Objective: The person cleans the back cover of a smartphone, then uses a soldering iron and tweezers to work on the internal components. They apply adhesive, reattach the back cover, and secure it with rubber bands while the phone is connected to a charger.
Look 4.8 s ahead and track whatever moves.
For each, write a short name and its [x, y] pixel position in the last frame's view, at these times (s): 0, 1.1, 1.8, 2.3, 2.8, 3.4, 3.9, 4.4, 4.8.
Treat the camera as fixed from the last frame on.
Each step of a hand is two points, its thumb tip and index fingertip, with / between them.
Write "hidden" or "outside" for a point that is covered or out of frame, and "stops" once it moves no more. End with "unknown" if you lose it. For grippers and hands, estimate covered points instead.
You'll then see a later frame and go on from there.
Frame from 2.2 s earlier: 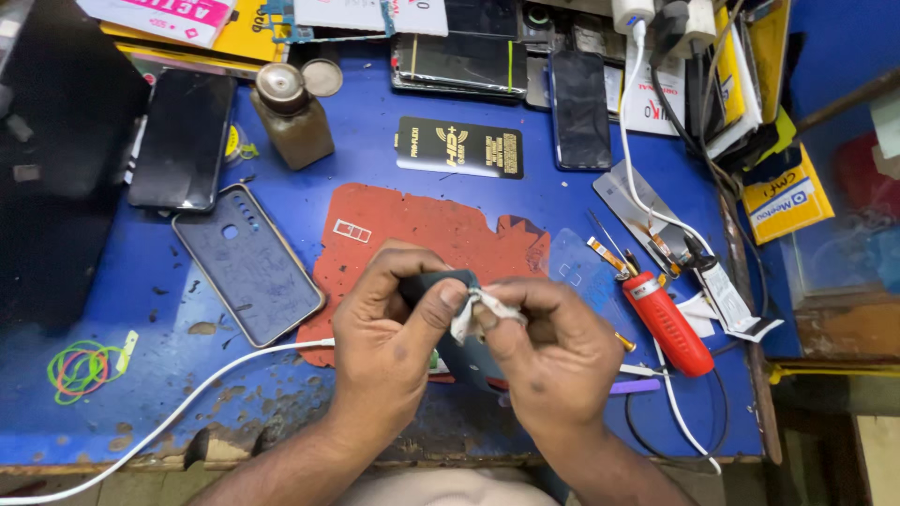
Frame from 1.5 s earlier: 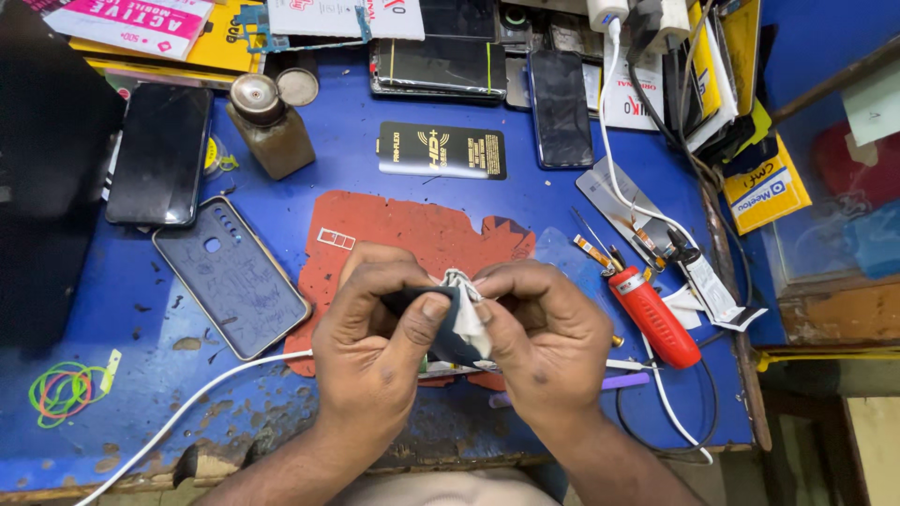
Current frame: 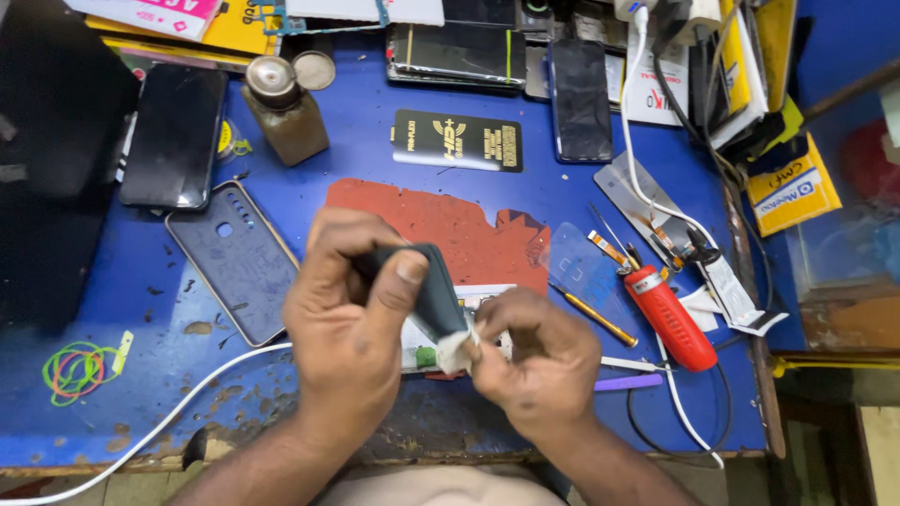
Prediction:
light blue phone back cover: [430, 292] [408, 266] [411, 262] [429, 285] [431, 283] [340, 175] [504, 333] [705, 281] [678, 288]
crumpled white cloth: [456, 350] [545, 319] [494, 326] [494, 344] [494, 349] [630, 302] [616, 295] stops
left hand: [415, 263]/[402, 256] [342, 225]/[328, 198] [446, 299]/[421, 257] [462, 325]/[447, 279] [458, 326]/[441, 278] [351, 228]/[314, 122] [481, 317]/[498, 249] [385, 358]/[374, 272] [419, 408]/[420, 313]
right hand: [474, 344]/[484, 333] [566, 322]/[560, 308] [509, 318]/[502, 309] [507, 323]/[500, 318] [507, 332]/[502, 332] [644, 293]/[641, 272] [556, 330]/[536, 314] [680, 305]/[692, 284] [656, 317]/[671, 300]

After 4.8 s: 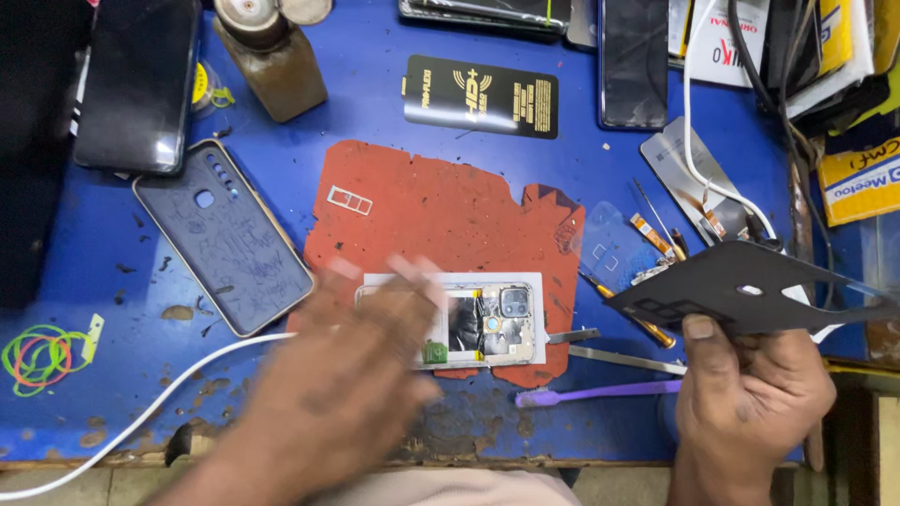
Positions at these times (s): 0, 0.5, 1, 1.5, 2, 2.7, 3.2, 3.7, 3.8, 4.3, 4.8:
light blue phone back cover: [738, 291] [704, 291] [686, 303] [507, 439] [456, 221] [449, 196] stops
red electric tool with thin metal tip: [727, 328] [727, 328] [727, 328] [727, 328] [706, 300] [633, 386] [602, 396] [584, 410] [581, 411] [580, 397] [428, 442]
left hand: [426, 404]/[430, 301] [241, 335]/[256, 305] [336, 340]/[297, 261] [398, 486]/[474, 405] [437, 287]/[434, 190] [535, 326]/[529, 305] [488, 336]/[480, 319] [464, 341]/[437, 330] [457, 346]/[433, 329] [453, 307]/[441, 203] [411, 358]/[446, 369]
right hand: [701, 318]/[721, 299] [684, 324]/[724, 281] [636, 341]/[697, 282] [473, 450]/[497, 424] [681, 309]/[720, 258] [597, 405]/[608, 329] [575, 421]/[580, 340] [565, 439]/[565, 354] [564, 440]/[563, 352] [544, 427]/[549, 347] [632, 372]/[630, 356]

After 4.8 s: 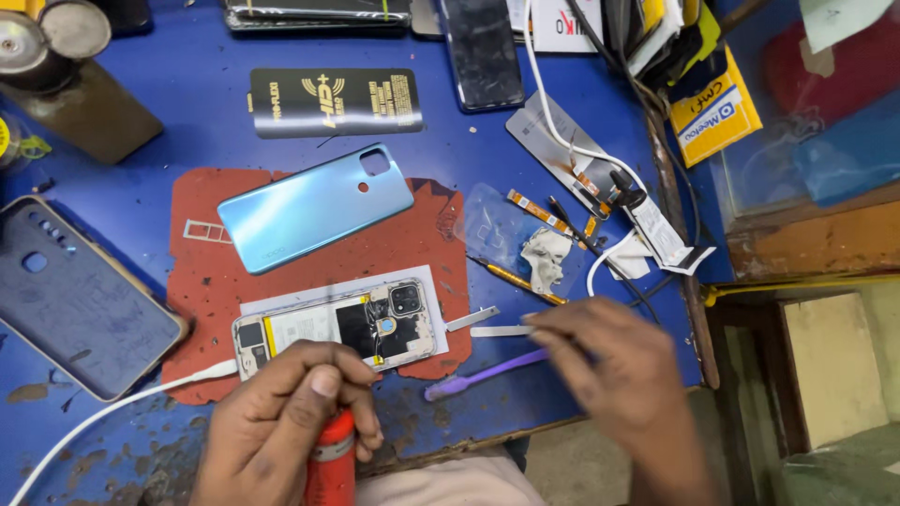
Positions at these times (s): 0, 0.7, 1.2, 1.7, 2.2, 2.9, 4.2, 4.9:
red electric tool with thin metal tip: [332, 461] [369, 478] [413, 384] [414, 383] [432, 394] [416, 457] [445, 439] [477, 393]
small flat metal blade: [471, 319] [446, 331] [425, 341] hidden hidden [487, 300] stops
left hand: [320, 378]/[362, 379] [408, 380]/[429, 389] [422, 390]/[424, 411] [409, 401]/[428, 402] [407, 426]/[425, 423] [409, 375]/[447, 370] [262, 406]/[232, 394] [285, 411]/[257, 313]
right hand: [540, 340]/[535, 325] [491, 319]/[497, 304] [464, 357]/[449, 332] [541, 264]/[538, 256] [503, 301]/[498, 283] [452, 470]/[423, 352] [454, 463]/[419, 385] [479, 398]/[477, 336]

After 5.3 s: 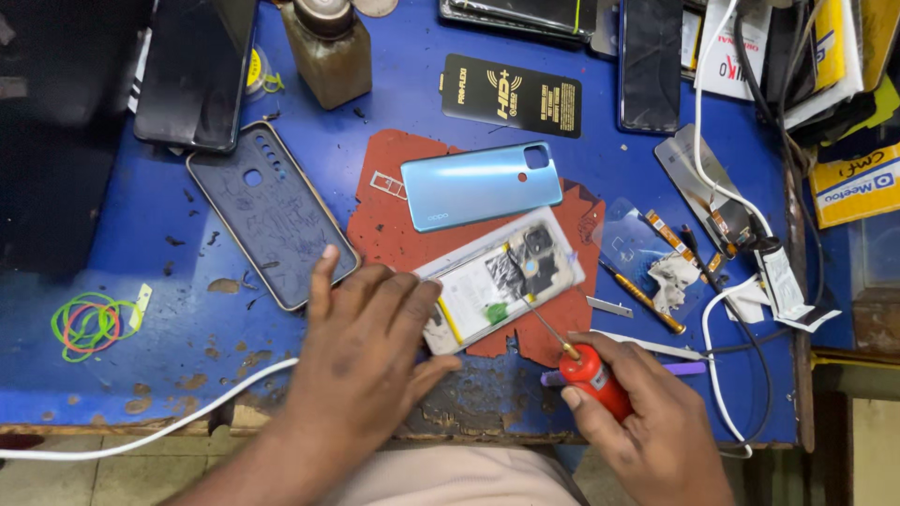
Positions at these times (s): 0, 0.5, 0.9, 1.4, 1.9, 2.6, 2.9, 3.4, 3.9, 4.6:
red electric tool with thin metal tip: [595, 382] [526, 393] [522, 395] [532, 405] [535, 410] [546, 416] [545, 415] [559, 426] [560, 427] [549, 421]
purple toothbrush: [675, 370] [638, 387] [634, 391] [637, 378] [638, 371] [651, 377] [652, 378] [644, 369] [635, 358] [635, 358]
white charging cable: [190, 417] [200, 430] [217, 427] stops
left hand: [455, 369]/[433, 281] [456, 370]/[426, 283] [460, 374]/[448, 316] [463, 374]/[445, 292] [460, 373]/[425, 282] stops
right hand: [569, 393]/[580, 335] [512, 403]/[528, 347] [514, 405]/[529, 350] [528, 424]/[536, 360] [530, 428]/[538, 362] [544, 430]/[549, 367] [541, 431]/[547, 368] [554, 434]/[563, 379] [555, 440]/[564, 382] [544, 434]/[551, 372]

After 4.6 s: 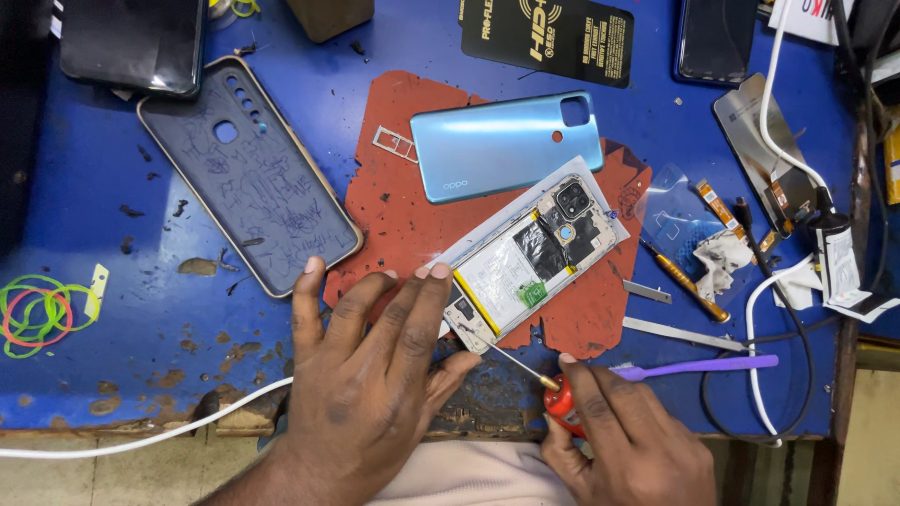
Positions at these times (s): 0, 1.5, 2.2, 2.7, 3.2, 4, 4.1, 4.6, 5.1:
red electric tool with thin metal tip: [565, 406] [554, 435] [686, 387] [662, 371] [623, 370] [627, 386] [622, 392] [610, 412] [616, 357]
opened smartphone on white backing: [525, 263] [517, 262] [517, 262] [500, 269] [476, 291] [476, 292] [475, 293] [480, 294] [485, 296]
white charging cable: [204, 423] [204, 423] [204, 423] [231, 391] stops
left hand: [471, 360]/[435, 265] [409, 372]/[403, 374] [360, 262]/[314, 201] [464, 347]/[457, 265] [435, 362]/[414, 278] [436, 364]/[418, 278] [437, 366]/[415, 283] [439, 367]/[419, 286] [447, 378]/[429, 296]
right hand: [559, 418]/[571, 356] [532, 451]/[531, 384] [647, 392]/[673, 333] [630, 380]/[665, 321] [596, 383]/[636, 326] [601, 398]/[641, 336] [601, 402]/[640, 341] [579, 414]/[631, 358] [586, 365]/[633, 309]

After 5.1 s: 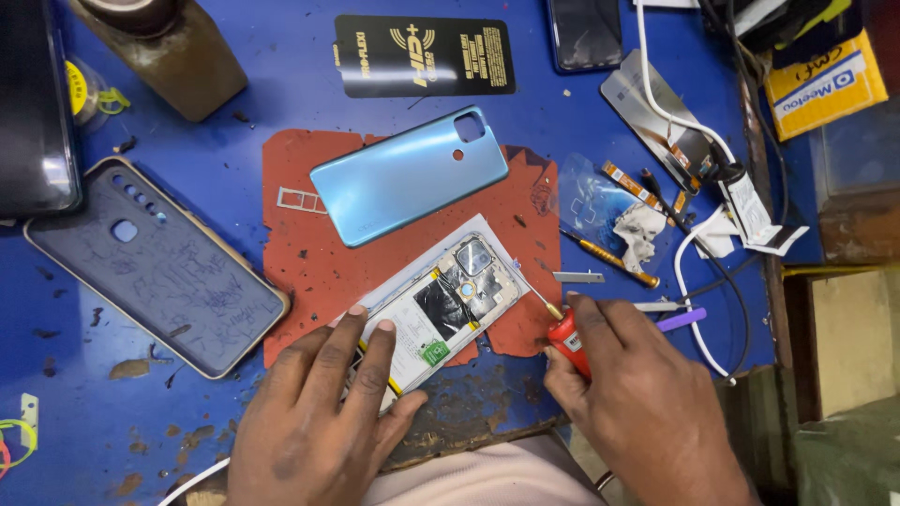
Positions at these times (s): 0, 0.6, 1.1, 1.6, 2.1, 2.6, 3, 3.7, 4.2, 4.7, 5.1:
red electric tool with thin metal tip: [570, 342] [579, 324] [592, 310] [600, 314] [599, 307] [592, 260] [604, 259] [553, 272] [572, 272] [563, 320] [553, 326]
opened smartphone on white backing: [433, 316] [432, 321] [421, 320] [409, 328] [409, 328] [415, 327] [417, 328] stops
white charging cable: [195, 479] [195, 479] [171, 469] [147, 460] stops
left hand: [417, 401]/[380, 329] [408, 409]/[375, 340] [391, 399]/[371, 328] [364, 404]/[356, 334] [368, 403]/[357, 335] [375, 403]/[366, 335] [374, 405]/[368, 336] [379, 401]/[371, 339] [384, 403]/[365, 338] [426, 393]/[404, 327] [423, 386]/[410, 323]
right hand: [544, 355]/[576, 292] [561, 347]/[573, 272] [581, 333]/[585, 268] [591, 337]/[593, 276] [591, 333]/[593, 272] [606, 290]/[572, 223] [616, 290]/[589, 226] [568, 301]/[542, 232] [582, 296]/[553, 235] [554, 338]/[550, 277] [549, 339]/[540, 280]

